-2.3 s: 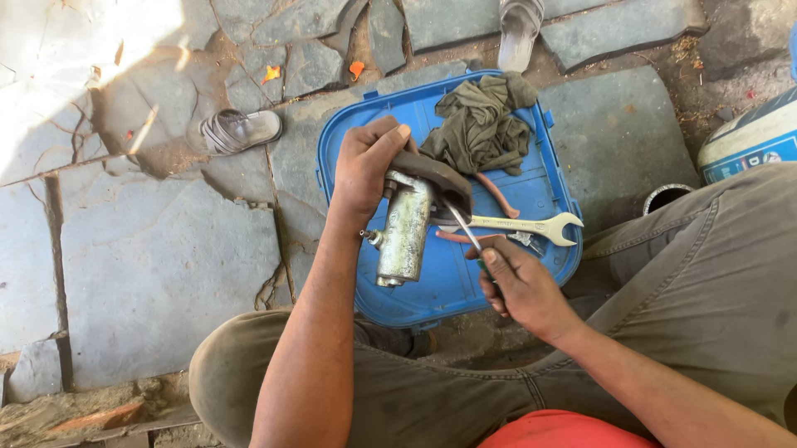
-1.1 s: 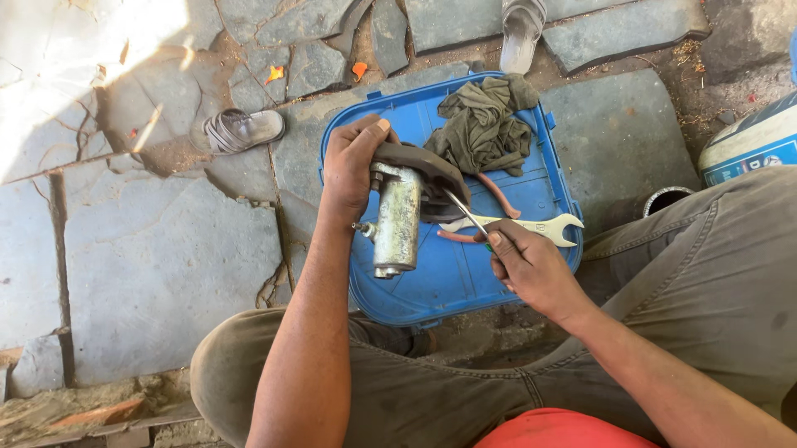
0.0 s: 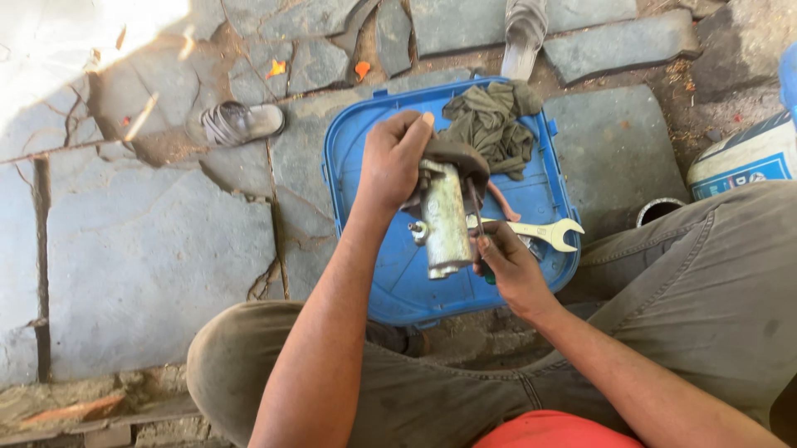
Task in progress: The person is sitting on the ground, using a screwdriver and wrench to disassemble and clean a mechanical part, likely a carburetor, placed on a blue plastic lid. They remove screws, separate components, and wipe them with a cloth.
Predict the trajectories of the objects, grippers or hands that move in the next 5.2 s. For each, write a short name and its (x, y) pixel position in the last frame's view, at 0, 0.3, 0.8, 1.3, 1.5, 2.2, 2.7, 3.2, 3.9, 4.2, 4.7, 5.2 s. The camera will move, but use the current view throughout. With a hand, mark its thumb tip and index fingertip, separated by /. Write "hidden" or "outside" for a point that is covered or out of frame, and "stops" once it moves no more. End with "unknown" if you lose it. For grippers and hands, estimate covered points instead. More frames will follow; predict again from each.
cast iron flanged valve housing with silver cylinder: (442, 197) (444, 203) (446, 198) (448, 196) (448, 197) (400, 180) (397, 184) (414, 186) (441, 218) (477, 222) (450, 230) (449, 212)
green-handled screwdriver: (482, 239) (485, 240) (486, 234) (488, 230) (491, 229) (507, 226) (493, 212) (502, 215) (510, 235) (508, 263) (504, 247) (488, 217)
left hand: (427, 118)/(425, 144) (431, 125)/(427, 147) (431, 117)/(422, 143) (433, 119)/(428, 143) (430, 120)/(424, 143) (353, 115)/(369, 132) (352, 120)/(367, 139) (370, 120)/(386, 143) (439, 142)/(417, 160) (472, 141)/(450, 157) (437, 156)/(429, 172) (426, 156)/(422, 152)
right hand: (482, 237)/(471, 239) (486, 236)/(473, 241) (486, 231)/(477, 235) (486, 232)/(480, 238) (493, 231)/(482, 235) (505, 230)/(502, 228) (492, 213)/(493, 208) (495, 214)/(494, 213) (492, 223)/(480, 233) (499, 244)/(475, 253) (500, 212)/(474, 226) (469, 193)/(462, 191)

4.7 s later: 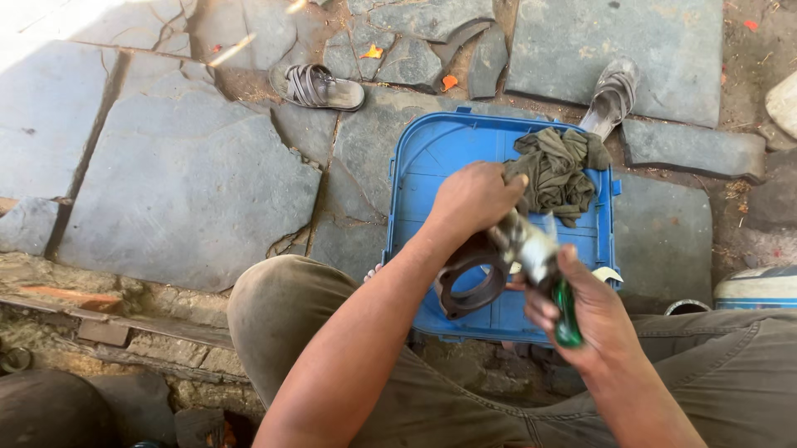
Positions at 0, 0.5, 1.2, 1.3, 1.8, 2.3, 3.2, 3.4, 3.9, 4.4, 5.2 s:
cast iron flanged valve housing with silver cylinder: (499, 249) (489, 237) (478, 236) (479, 235) (481, 232) (483, 229) (488, 242) stops
green-handled screwdriver: (558, 280) (548, 249) hidden hidden hidden hidden (615, 245) (581, 232) (531, 221) (504, 231) (508, 234)
left hand: (519, 178)/(500, 191) (491, 179)/(486, 174) (462, 168)/(451, 169) (462, 169)/(451, 169) (460, 166)/(453, 167) (456, 168)/(455, 167) (481, 134)/(474, 133) (487, 140)/(478, 162) (441, 111)/(460, 151) (469, 175)/(465, 174) (472, 178)/(470, 173)
right hand: (570, 246)/(533, 251) (541, 220)/(532, 217) (687, 320)/(656, 300) (698, 328)/(667, 309) (733, 342)/(705, 323) (750, 328)/(728, 312) (637, 260)/(619, 225) (596, 242)/(580, 218) (550, 235)/(535, 210) (520, 256)/(499, 224) (529, 261)/(504, 236)

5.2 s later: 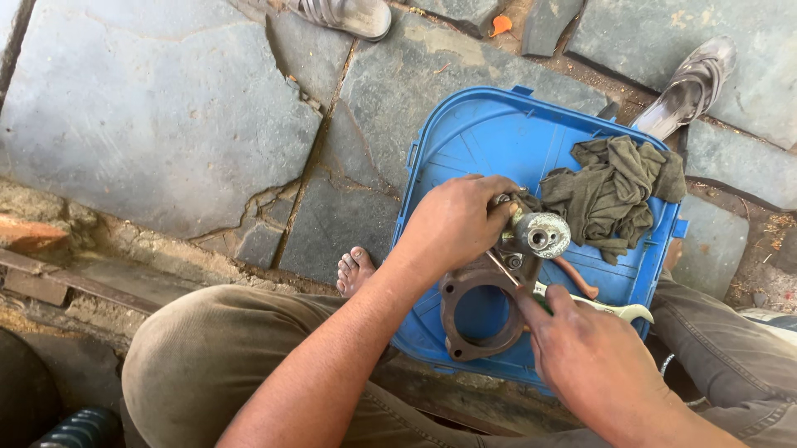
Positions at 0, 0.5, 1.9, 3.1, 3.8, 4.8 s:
green-handled screwdriver: (530, 292) (531, 291) (535, 299) (521, 286) (504, 296) (509, 294)
right hand: (544, 341)/(525, 292) (547, 335)/(531, 295) (545, 352)/(534, 294) (526, 324)/(509, 272) (521, 334)/(497, 286) (529, 327)/(510, 284)

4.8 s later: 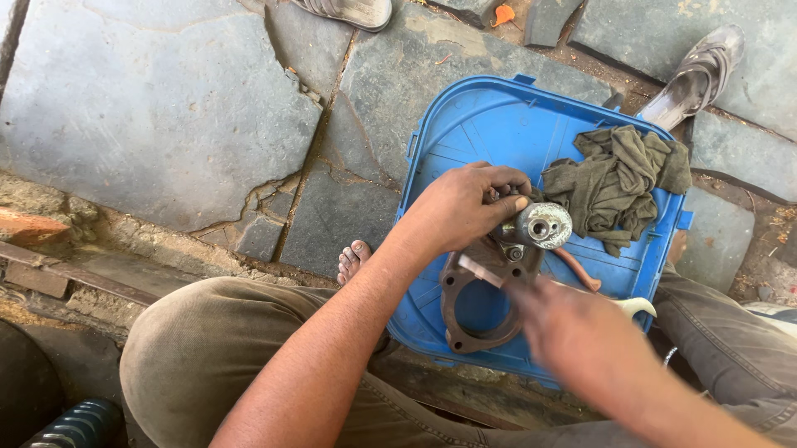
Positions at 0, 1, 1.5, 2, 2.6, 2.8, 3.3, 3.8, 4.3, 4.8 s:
green-handled screwdriver: (511, 289) (525, 298) (535, 286) (526, 287) (523, 282) (537, 278) (539, 288) (572, 342) (460, 375) (465, 381)
left hand: (522, 204)/(525, 189) (523, 203)/(522, 186) (526, 200)/(522, 183) (525, 196)/(514, 181) (529, 194)/(517, 183) (532, 197)/(519, 184) (532, 197)/(524, 182) (527, 196)/(520, 184) (614, 247)/(605, 226) (570, 241)/(588, 240)
right hand: (531, 323)/(512, 279) (534, 316)/(536, 288) (554, 323)/(546, 271) (533, 314)/(523, 276) (531, 306)/(525, 280) (551, 312)/(543, 277) (544, 315)/(539, 284) (596, 356)/(570, 321) (486, 386)/(468, 355) (493, 394)/(473, 368)

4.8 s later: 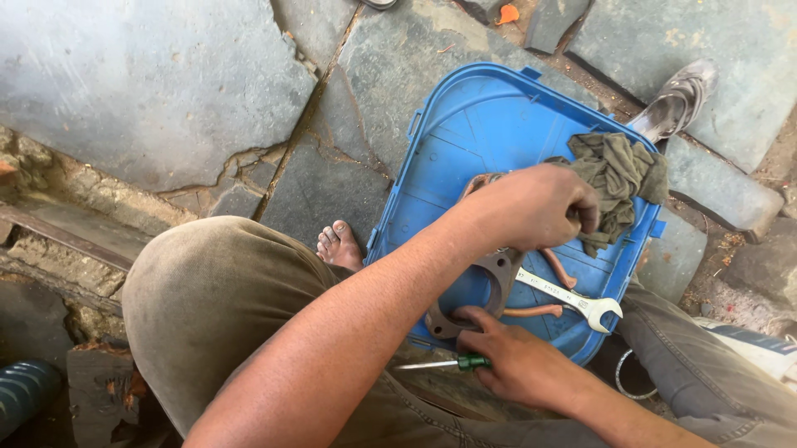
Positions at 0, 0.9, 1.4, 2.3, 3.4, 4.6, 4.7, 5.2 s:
cast iron flanged valve housing with silver cylinder: (496, 249) (485, 252) (507, 241) (479, 225) (464, 233) stops
green-handled screwdriver: (456, 363) (524, 316) (638, 234) (525, 169) (490, 364) (494, 330) (502, 326) (505, 307)
left hand: (570, 226)/(586, 228) (497, 252)/(497, 219) (512, 207)/(501, 219) (489, 220)/(484, 230) (448, 194)/(446, 182) (441, 199)/(444, 188) stops
right hand: (482, 376)/(464, 351) (548, 321)/(506, 291) (596, 248)/(621, 210) (520, 186)/(539, 167) (517, 395)/(501, 349) (500, 357)/(508, 327) (510, 353)/(515, 327) (509, 324)/(510, 305)

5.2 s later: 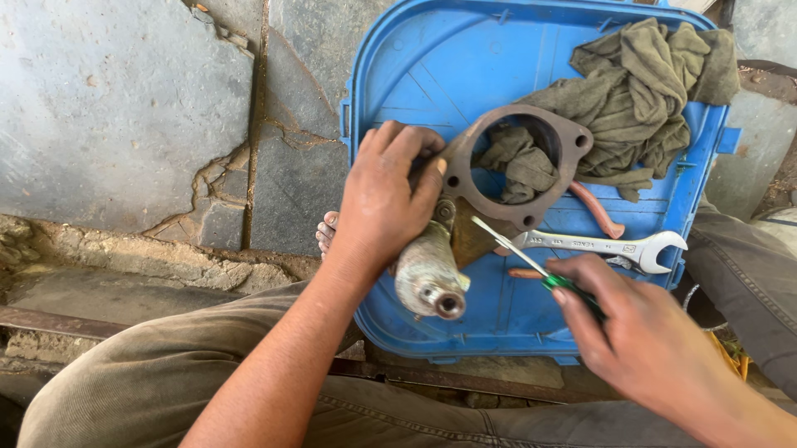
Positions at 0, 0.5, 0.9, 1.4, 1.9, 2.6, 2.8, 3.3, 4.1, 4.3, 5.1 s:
cast iron flanged valve housing with silver cylinder: (474, 208) (471, 205) (470, 202) (469, 203) (467, 202) (467, 200) (457, 198) (468, 203) (467, 201) (462, 200) (461, 197)
green-handled screwdriver: (545, 275) (534, 279) (525, 257) (533, 267) (525, 267) (529, 274) (515, 284) (489, 279) (512, 257) (513, 259) (531, 262)
right hand: (553, 298)/(553, 270) (546, 306)/(551, 280) (544, 304)/(535, 262) (541, 308)/(537, 269) (540, 308)/(534, 272) (541, 293)/(543, 279) (522, 298)/(513, 279) (493, 290)/(471, 277) (502, 280)/(501, 240) (515, 286)/(507, 245) (540, 295)/(523, 237)

